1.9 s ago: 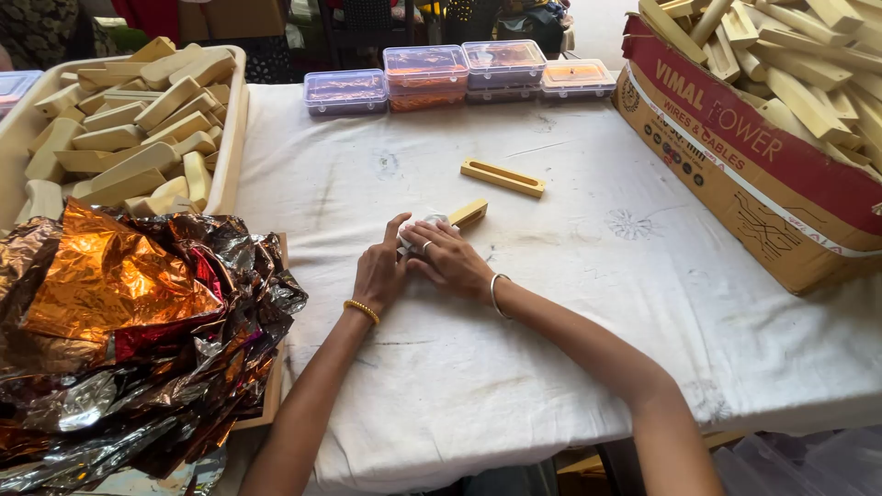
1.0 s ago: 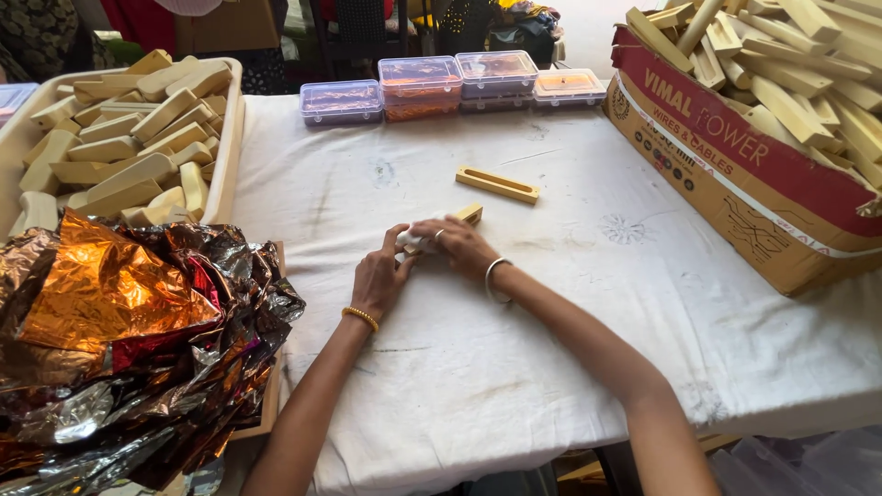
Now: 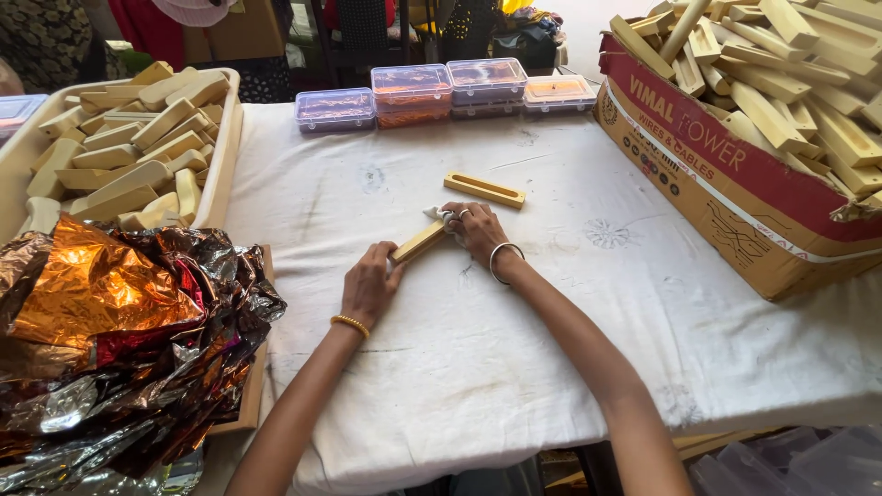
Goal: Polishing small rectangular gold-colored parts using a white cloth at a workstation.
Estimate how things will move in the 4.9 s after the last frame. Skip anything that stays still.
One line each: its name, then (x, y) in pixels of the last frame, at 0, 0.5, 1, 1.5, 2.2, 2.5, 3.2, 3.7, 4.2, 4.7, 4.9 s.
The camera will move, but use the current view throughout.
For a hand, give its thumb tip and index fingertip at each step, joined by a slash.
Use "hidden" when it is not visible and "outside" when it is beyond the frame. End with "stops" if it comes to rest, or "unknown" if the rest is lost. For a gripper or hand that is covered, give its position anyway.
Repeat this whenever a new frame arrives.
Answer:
gold slotted rectangular part: (426, 238) (426, 236) (433, 241) (431, 237) (428, 241) (428, 239) (431, 226) (428, 219) (433, 214) (432, 224) (445, 237)
white polishing cloth: (445, 218) (444, 212) (457, 227) (456, 223) (452, 228) (454, 229) (468, 219) (420, 243) (430, 233) (428, 237) (456, 222)
left hand: (404, 264)/(394, 250) (409, 250)/(399, 250) (407, 248)/(411, 254) (415, 252)/(403, 248) (408, 247)/(407, 250) (416, 250)/(402, 240) (403, 244)/(397, 244) (416, 264)/(407, 250) (426, 265)/(412, 257) (429, 269)/(416, 257) (437, 278)/(424, 271)
right hand: (449, 221)/(443, 209) (448, 219)/(445, 199) (468, 206)/(462, 216) (468, 206)/(461, 213) (462, 210)/(457, 203) (461, 215)/(459, 210) (484, 202)/(465, 217) (426, 241)/(416, 241) (445, 228)/(437, 217) (437, 253)/(430, 237) (457, 225)/(452, 223)

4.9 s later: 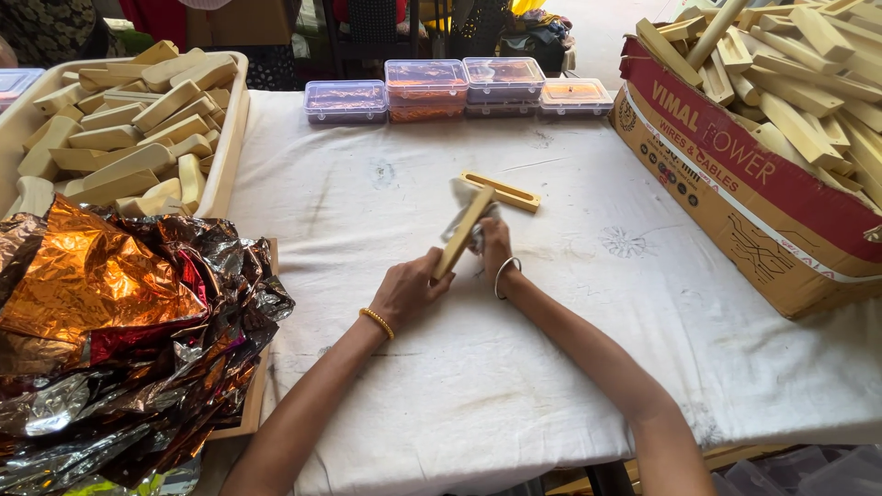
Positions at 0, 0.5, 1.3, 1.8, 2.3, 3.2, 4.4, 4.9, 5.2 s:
gold slotted rectangular part: (462, 233) (450, 206) (451, 207) (470, 230) (470, 232) (455, 211) (465, 227) (471, 220) (480, 238)
white polishing cloth: (471, 218) (445, 242) (445, 245) (487, 211) (487, 215) (457, 233) (486, 223) (469, 233) (495, 216)
left hand: (450, 275)/(438, 267) (445, 261)/(428, 251) (440, 263)/(426, 256) (451, 269)/(433, 267) (453, 274)/(434, 272) (445, 265)/(430, 263) (447, 265)/(440, 274) (445, 259)/(451, 282) (459, 267)/(458, 289)
right hand: (473, 222)/(467, 219) (447, 251)/(439, 240) (452, 251)/(448, 242) (494, 217)/(486, 203) (488, 215)/(469, 207) (467, 226)/(457, 213) (515, 199)/(474, 196) (461, 209)/(451, 213) (495, 189)/(487, 196)

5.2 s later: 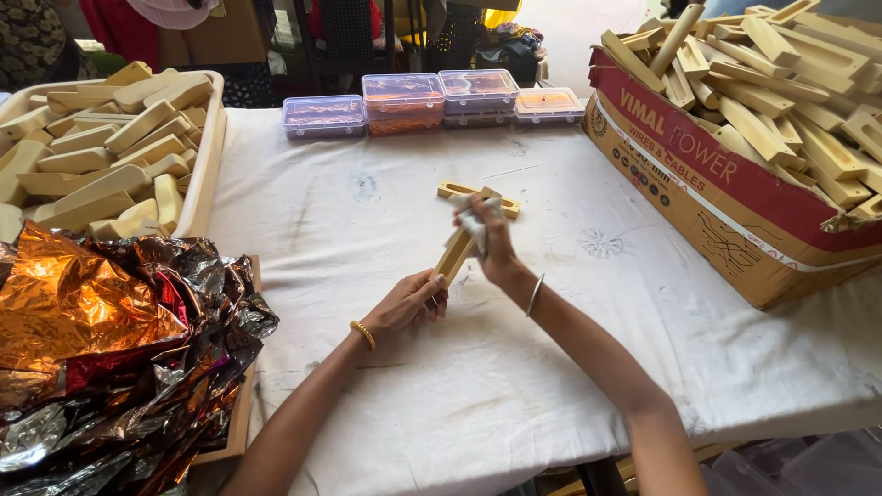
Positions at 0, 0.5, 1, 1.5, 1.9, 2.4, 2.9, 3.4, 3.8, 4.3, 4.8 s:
gold slotted rectangular part: (460, 245) (465, 249) (447, 222) (467, 248) (467, 214) (455, 224) (460, 255) (466, 252) (460, 223) (461, 236) (468, 256)
white polishing cloth: (474, 223) (477, 225) (437, 251) (485, 216) (451, 243) (447, 247) (471, 231) (481, 214) (451, 246) (457, 243) (482, 221)
left hand: (440, 275)/(441, 297) (445, 279)/(448, 302) (431, 267)/(439, 291) (442, 274)/(444, 300) (437, 273)/(448, 295) (439, 269)/(446, 289) (446, 273)/(449, 291) (448, 277)/(450, 293) (443, 273)/(446, 286) (444, 275)/(446, 287) (451, 289)/(457, 289)
right hand: (472, 197)/(466, 204) (472, 198)/(476, 202) (411, 255)/(439, 236) (481, 194)/(479, 202) (440, 228)/(442, 224) (434, 236)/(434, 227) (459, 213)/(458, 215) (471, 195)/(472, 197) (437, 235)/(439, 227) (441, 227)/(442, 228) (473, 204)/(477, 206)

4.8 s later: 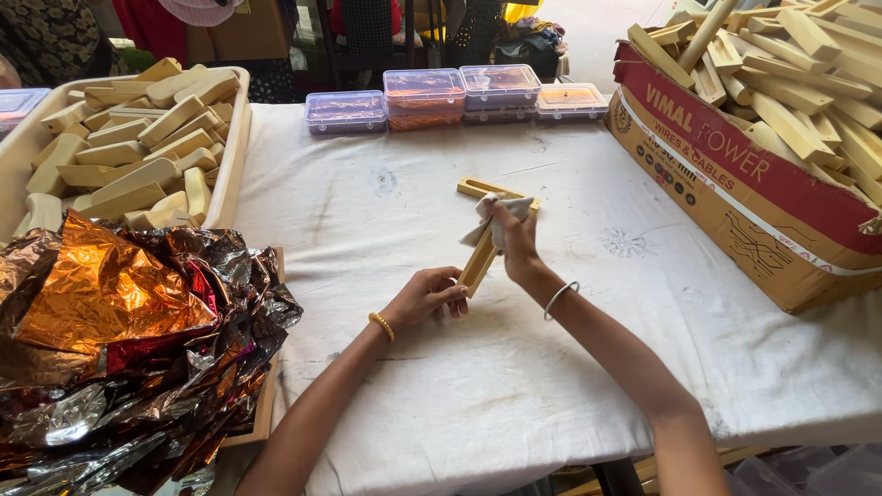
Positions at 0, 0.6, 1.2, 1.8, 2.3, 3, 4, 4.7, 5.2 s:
gold slotted rectangular part: (484, 254) (447, 250) (433, 245) (429, 246) (437, 249) (446, 229) (464, 249) (452, 245) (438, 252)
white polishing cloth: (498, 219) (468, 252) (462, 249) (462, 252) (461, 257) (499, 223) (496, 238) (483, 210) (454, 241)
left hand: (466, 286)/(472, 287) (414, 245)/(435, 265) (397, 234)/(413, 252) (390, 232)/(404, 249) (423, 241)/(425, 247) (410, 236)/(423, 252) (447, 262)/(444, 257) (440, 264)/(427, 231) (438, 266)/(430, 244)
right hand: (489, 202)/(493, 204) (453, 256)/(456, 239) (461, 248)/(455, 232) (454, 255)/(454, 239) (453, 264)/(452, 241) (511, 201)/(506, 197) (502, 205)/(482, 228) (472, 213)/(492, 202) (443, 254)/(453, 240)

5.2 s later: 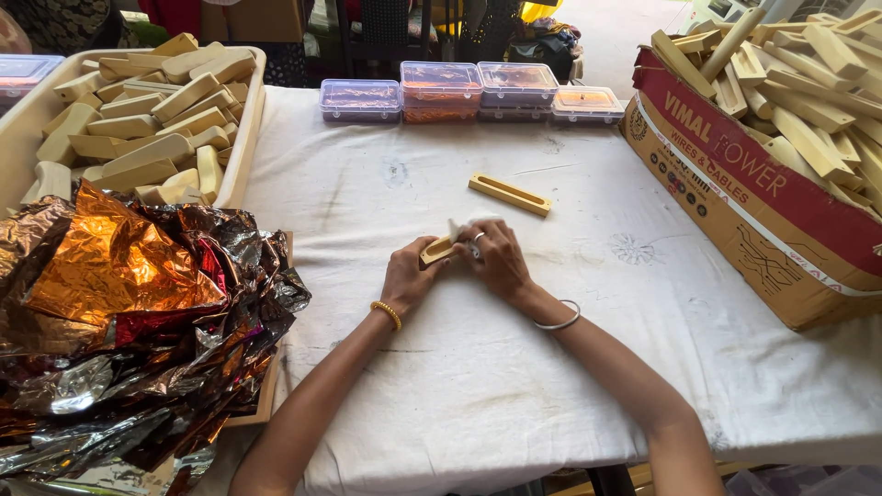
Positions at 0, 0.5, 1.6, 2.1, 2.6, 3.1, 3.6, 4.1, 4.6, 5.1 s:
gold slotted rectangular part: (448, 247) (445, 248) (460, 242) (473, 233) (459, 243) (458, 244) (478, 237) (460, 249) (464, 248) (458, 253)
white polishing cloth: (466, 237) (459, 241) (479, 227) (446, 241) (475, 226) (472, 232) (450, 246) (464, 236) (478, 229) (463, 242)
left hand: (448, 261)/(441, 239) (446, 261)/(438, 241) (442, 264)/(443, 236) (439, 264)/(441, 249) (446, 265)/(441, 240) (445, 265)/(441, 245) (448, 269)/(441, 262) (452, 271)/(445, 249) stops
right hand: (453, 249)/(464, 235) (460, 239)/(465, 238) (489, 229)/(483, 227) (456, 266)/(444, 245) (488, 228)/(486, 221) (486, 234)/(484, 229) (455, 258)/(453, 252) (474, 247)/(472, 238) (492, 237)/(490, 229) (476, 252)/(471, 242)

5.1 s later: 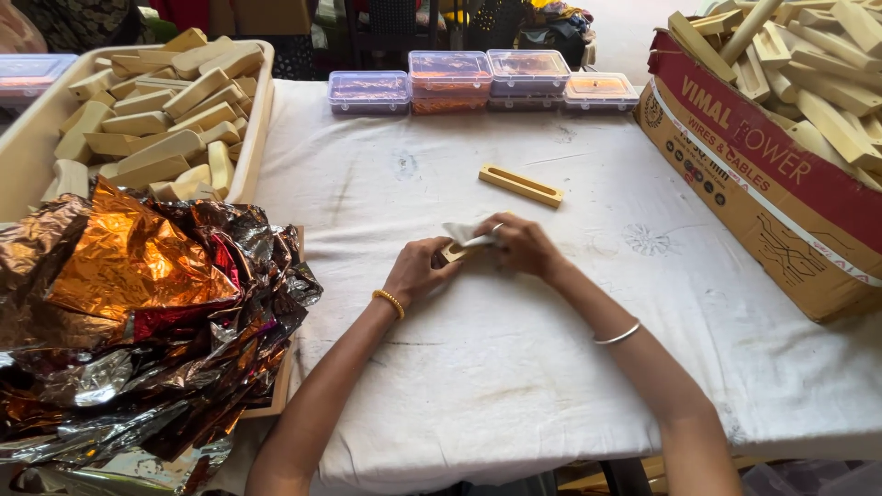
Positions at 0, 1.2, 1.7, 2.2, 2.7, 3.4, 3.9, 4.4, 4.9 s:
gold slotted rectangular part: (464, 247) (485, 229) (466, 242) (482, 232) (474, 235) (473, 230) (465, 234) (464, 231) (396, 191)
white polishing cloth: (470, 236) (460, 239) (480, 221) (432, 234) (438, 227) (429, 230) (449, 217) (471, 204) (539, 181)
left hand: (458, 264)/(452, 246) (450, 265)/(448, 254) (456, 264)/(448, 243) (449, 263)/(445, 248) (444, 257)/(422, 206) (435, 256)/(437, 211) (448, 254)/(434, 215) (455, 247)/(447, 222) (395, 219)/(378, 190)
right hand: (482, 246)/(478, 235) (466, 252)/(460, 244) (482, 235)/(482, 226) (447, 272)/(433, 235) (436, 290)/(446, 225) (425, 309)/(435, 232) (436, 287)/(453, 217) (490, 230)/(483, 203) (542, 204)/(551, 176)

